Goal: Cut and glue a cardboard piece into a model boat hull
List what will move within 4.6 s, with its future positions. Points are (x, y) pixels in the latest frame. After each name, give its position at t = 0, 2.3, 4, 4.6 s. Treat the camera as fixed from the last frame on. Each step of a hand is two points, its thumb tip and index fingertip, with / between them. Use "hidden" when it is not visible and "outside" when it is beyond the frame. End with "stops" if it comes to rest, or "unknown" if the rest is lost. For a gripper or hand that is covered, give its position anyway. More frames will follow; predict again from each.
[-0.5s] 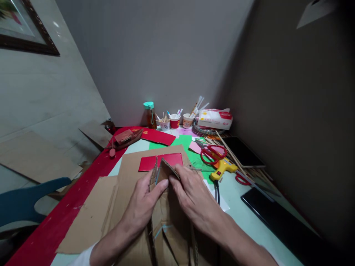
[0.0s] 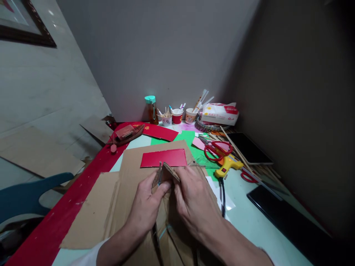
cardboard boat hull: (169, 214) (171, 204) (167, 209) (162, 192)
left hand: (170, 179)/(173, 173) (164, 182)/(170, 188) (166, 170)/(164, 160) (163, 169)/(161, 157)
right hand: (178, 179)/(169, 178) (175, 188)/(168, 192) unknown

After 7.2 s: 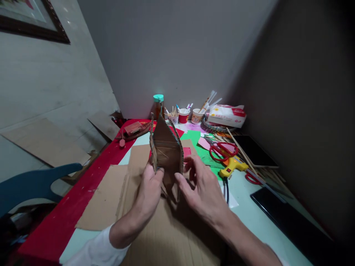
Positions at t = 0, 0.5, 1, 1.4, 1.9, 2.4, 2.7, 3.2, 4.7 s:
cardboard boat hull: (167, 157) (164, 152) (160, 155) (163, 159) (163, 158) (182, 171) (177, 173) (181, 171) (174, 190)
right hand: (177, 173)/(180, 164) (178, 174)/(174, 171) (174, 177)/(172, 174) (173, 182)/(169, 174) (169, 182)/(168, 169) (187, 163)/(187, 152) (184, 174)/(180, 159) (185, 169)/(186, 157) (185, 175)/(175, 167)

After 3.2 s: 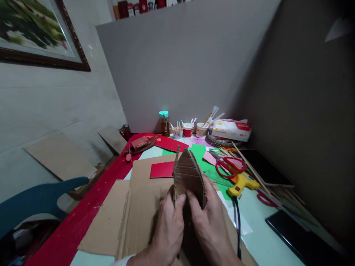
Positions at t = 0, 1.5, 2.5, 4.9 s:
cardboard boat hull: (187, 188) (180, 210) (185, 215) (169, 211)
left hand: (183, 192)/(186, 186) (177, 187)/(179, 189) (183, 174)/(186, 169) (171, 176)/(172, 173)
right hand: (191, 187)/(192, 173) (192, 194)/(181, 184) (191, 192)/(178, 176) (232, 185)/(234, 188)

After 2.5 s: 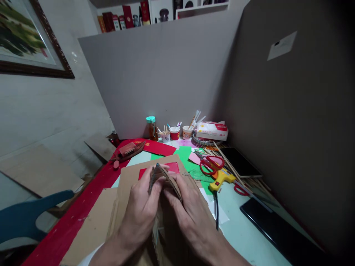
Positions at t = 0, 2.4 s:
cardboard boat hull: (164, 211) (152, 211)
left hand: (161, 174)/(166, 169) (153, 177)/(155, 175)
right hand: (170, 189)/(158, 176) (211, 180)/(213, 183)

